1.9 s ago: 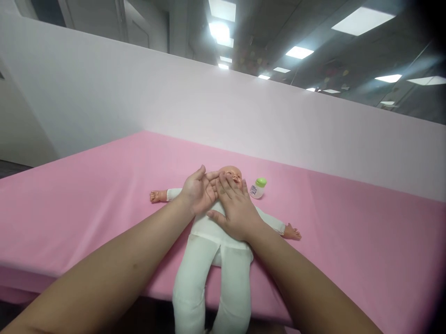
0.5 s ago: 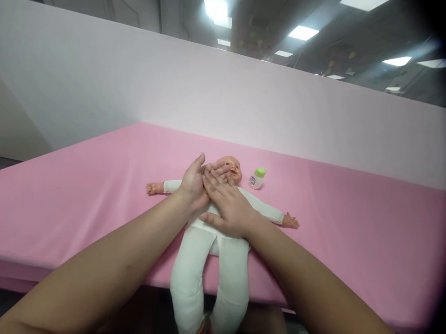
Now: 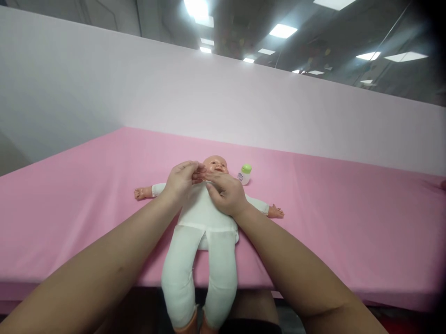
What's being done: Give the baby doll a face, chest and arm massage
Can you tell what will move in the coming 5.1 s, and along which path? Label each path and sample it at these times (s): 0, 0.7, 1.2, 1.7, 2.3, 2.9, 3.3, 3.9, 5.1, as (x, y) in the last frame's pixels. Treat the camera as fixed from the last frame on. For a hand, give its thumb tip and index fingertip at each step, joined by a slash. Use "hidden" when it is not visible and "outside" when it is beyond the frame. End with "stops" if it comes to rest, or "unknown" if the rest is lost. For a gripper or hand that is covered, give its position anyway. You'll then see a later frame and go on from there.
left hand: (202, 163)/(205, 168) (174, 189)/(175, 179) (201, 182)/(207, 179) (201, 195)/(209, 191) (219, 236)/(236, 213) (206, 192)/(210, 183) (203, 190)/(210, 183) (207, 202)/(218, 202) (203, 189)/(208, 180)
right hand: (210, 185)/(203, 177) (249, 189)/(252, 193) (211, 255)/(196, 234) (224, 199)/(221, 185) (229, 194)/(223, 189) (226, 211)/(218, 194) (213, 238)/(203, 208) (230, 194)/(225, 191) (212, 277)/(195, 258)

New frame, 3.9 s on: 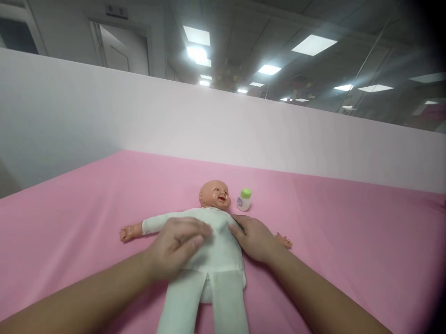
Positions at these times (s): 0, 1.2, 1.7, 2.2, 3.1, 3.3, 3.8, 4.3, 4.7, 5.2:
left hand: (204, 239)/(217, 237) (200, 218)/(207, 206) (199, 218)/(205, 206) (223, 315)/(248, 273) (204, 222)/(205, 205) (202, 222)/(205, 206) (183, 232)/(201, 210) (169, 213)/(166, 197) (158, 203)/(151, 186) (155, 199)/(157, 188)
right hand: (231, 223)/(225, 220) outside/(189, 319) (219, 243)/(218, 215) (237, 222)/(230, 223) (228, 256)/(214, 236) (212, 327)/(189, 275) (233, 224)/(224, 219) (258, 230)/(263, 226) (261, 216)/(261, 211) (263, 212)/(261, 210)

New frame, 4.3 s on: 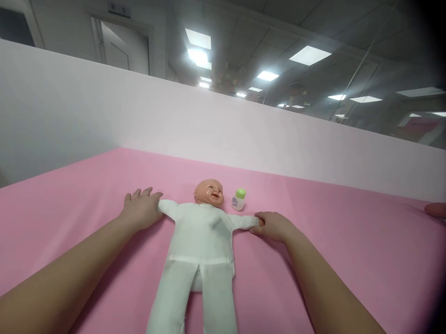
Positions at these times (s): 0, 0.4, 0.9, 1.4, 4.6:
left hand: (166, 210)/(163, 194) (155, 200)/(149, 184) (152, 196)/(155, 186) (152, 193)/(155, 189) (147, 195)/(144, 200)
right hand: (252, 229)/(257, 225) (255, 215)/(255, 211) (257, 211)/(255, 210) (255, 212)/(257, 213) (249, 208)/(252, 213)

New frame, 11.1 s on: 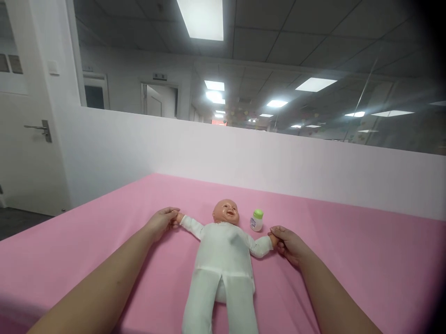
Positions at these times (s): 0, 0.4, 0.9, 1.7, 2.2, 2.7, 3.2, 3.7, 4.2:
left hand: (179, 213)/(180, 211) (179, 211)/(179, 213) (179, 216)/(180, 211) (180, 213)/(180, 213) (178, 210)/(178, 214) (176, 210)/(177, 211) (177, 212)/(177, 210) (181, 211)/(179, 213) (192, 215)/(190, 217)

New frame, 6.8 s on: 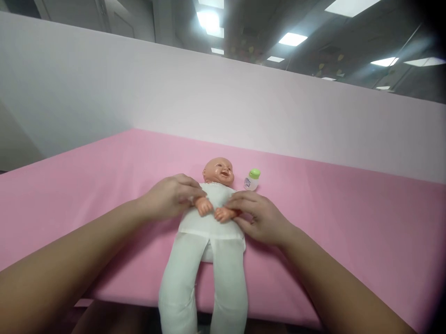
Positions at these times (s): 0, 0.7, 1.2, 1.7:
left hand: (195, 199)/(205, 194) (174, 173)/(167, 165) (176, 175)/(166, 159) (198, 210)/(206, 205)
right hand: (239, 214)/(228, 206) (265, 185)/(273, 179) (266, 182)/(279, 172) (235, 215)/(223, 211)

